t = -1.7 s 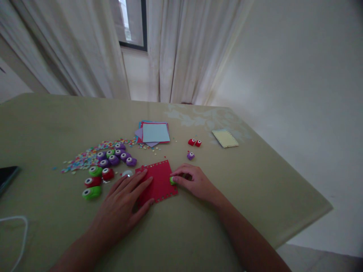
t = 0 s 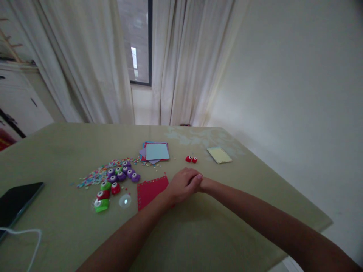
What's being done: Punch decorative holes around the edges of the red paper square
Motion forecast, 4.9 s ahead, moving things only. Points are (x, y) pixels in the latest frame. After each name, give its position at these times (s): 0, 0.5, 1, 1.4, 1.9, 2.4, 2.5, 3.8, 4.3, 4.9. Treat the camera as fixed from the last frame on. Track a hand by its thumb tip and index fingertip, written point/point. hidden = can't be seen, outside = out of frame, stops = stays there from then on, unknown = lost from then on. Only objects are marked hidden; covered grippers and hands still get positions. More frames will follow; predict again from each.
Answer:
red paper square: (153, 193) (153, 193) (153, 193) (151, 199) (152, 194) (152, 194) (152, 194) (155, 204) stops
green craft punch: hidden hidden hidden (180, 179) (185, 169) stops
purple craft punch: (136, 178) (136, 178) (136, 178) (136, 178) (144, 186) (155, 198) (165, 201) (176, 187) (172, 190) (170, 194)
left hand: (203, 175)/(204, 180) (200, 177)/(198, 177) (187, 165)/(190, 168) (156, 204)/(160, 187) (136, 187)/(144, 176) (149, 206)/(162, 191) (154, 214)/(168, 199) (158, 219)/(160, 190) stops

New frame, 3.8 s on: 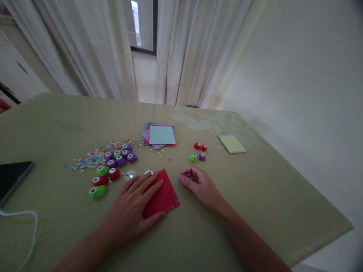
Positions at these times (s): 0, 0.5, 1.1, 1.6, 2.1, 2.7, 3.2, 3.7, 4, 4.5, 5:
red paper square: (158, 196) (158, 195) (158, 195) (158, 195) (158, 194) (158, 194) (158, 194) (159, 195) (152, 193) stops
purple craft punch: (183, 178) (178, 182) (175, 186) (173, 187) (173, 189) (173, 189) (173, 189) (188, 160) stops
left hand: (162, 210)/(164, 180) (161, 206)/(163, 178) (162, 208)/(163, 180) (161, 208)/(164, 181) (161, 209)/(165, 181) (160, 209)/(166, 181) (161, 209)/(166, 181) (167, 198)/(171, 177) (208, 179)/(212, 171) (213, 184)/(211, 185) (189, 177)/(195, 172)
right hand: (179, 177)/(180, 175) (176, 177)/(177, 182) (171, 184)/(175, 184) (171, 187)/(170, 185) (171, 188)/(171, 186) (171, 189)/(171, 187) (171, 188)/(172, 187) (173, 181)/(177, 185) unknown

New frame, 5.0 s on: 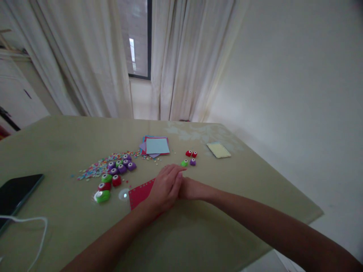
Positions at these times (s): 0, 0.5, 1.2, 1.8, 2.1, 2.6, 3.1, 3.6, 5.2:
red paper square: (146, 198) (151, 204) (150, 211) (151, 204) (151, 203) (151, 202) (151, 202) (151, 203) (146, 201)
purple craft punch: (132, 166) (132, 166) (132, 166) (168, 184) (168, 188) (163, 192) (163, 193) (164, 194) hidden
left hand: (180, 176)/(186, 172) (158, 206)/(159, 185) (157, 219)/(160, 195) (153, 213)/(157, 189) (154, 213)/(156, 188) (154, 214)/(156, 189) (154, 213)/(157, 188) (154, 212)/(157, 189) (192, 178)/(196, 170)

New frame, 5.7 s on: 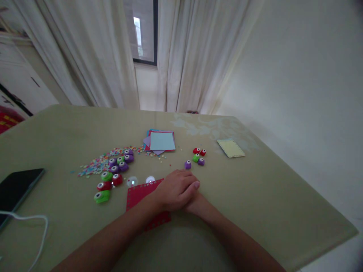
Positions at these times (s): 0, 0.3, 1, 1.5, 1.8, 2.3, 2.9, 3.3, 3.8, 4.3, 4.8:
red paper square: (148, 203) (148, 203) (150, 210) (152, 229) (149, 224) (153, 211) stops
red craft punch: (117, 179) (117, 179) (117, 179) (116, 181) (168, 174) (170, 197) (173, 196) (174, 197) (173, 196) (170, 197) (168, 197)
left hand: (199, 183)/(199, 189) (199, 187)/(200, 191) (156, 203)/(163, 192) (160, 255)/(173, 211) (155, 250)/(169, 204) (161, 225)/(166, 191) (161, 222)/(164, 190) (161, 221)/(164, 191) (160, 221)/(164, 191) stops

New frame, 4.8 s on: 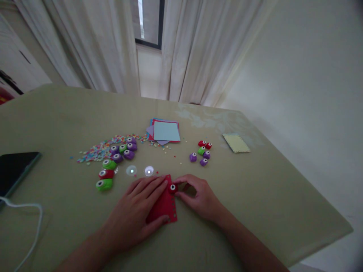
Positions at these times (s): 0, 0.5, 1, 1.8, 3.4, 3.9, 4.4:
red paper square: (158, 199) (158, 200) (158, 200) (158, 200) (153, 204) (153, 204) (157, 203)
left hand: (166, 213)/(170, 180) (166, 213)/(171, 180) (166, 213)/(171, 180) (165, 212)/(171, 181) (207, 172)/(207, 172) (208, 175)/(206, 176) (170, 186)/(173, 175)

